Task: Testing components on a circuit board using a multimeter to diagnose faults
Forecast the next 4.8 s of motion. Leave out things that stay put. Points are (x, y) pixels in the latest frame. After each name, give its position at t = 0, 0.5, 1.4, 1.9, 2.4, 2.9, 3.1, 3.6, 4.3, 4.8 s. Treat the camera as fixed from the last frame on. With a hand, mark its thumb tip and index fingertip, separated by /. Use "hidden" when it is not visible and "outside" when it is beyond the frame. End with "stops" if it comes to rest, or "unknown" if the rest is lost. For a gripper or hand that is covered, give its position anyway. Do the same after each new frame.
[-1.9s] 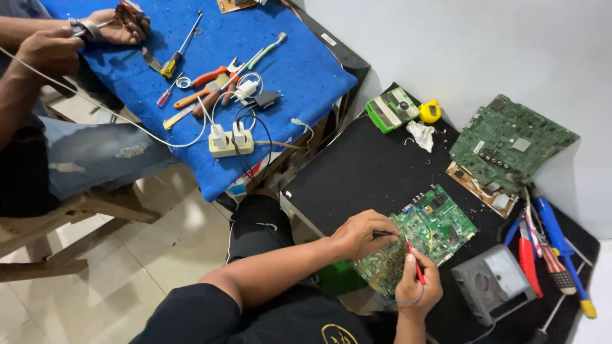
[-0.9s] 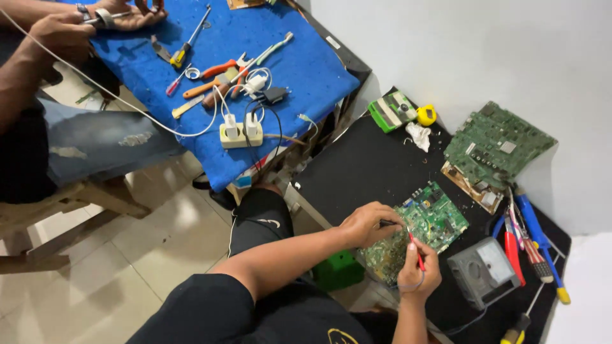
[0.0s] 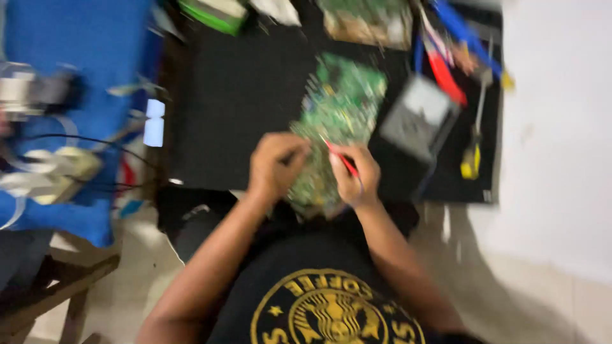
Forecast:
black multimeter probe: (289, 156) (300, 154) stops
left hand: (306, 154)/(308, 148) (319, 149)/(318, 141) stops

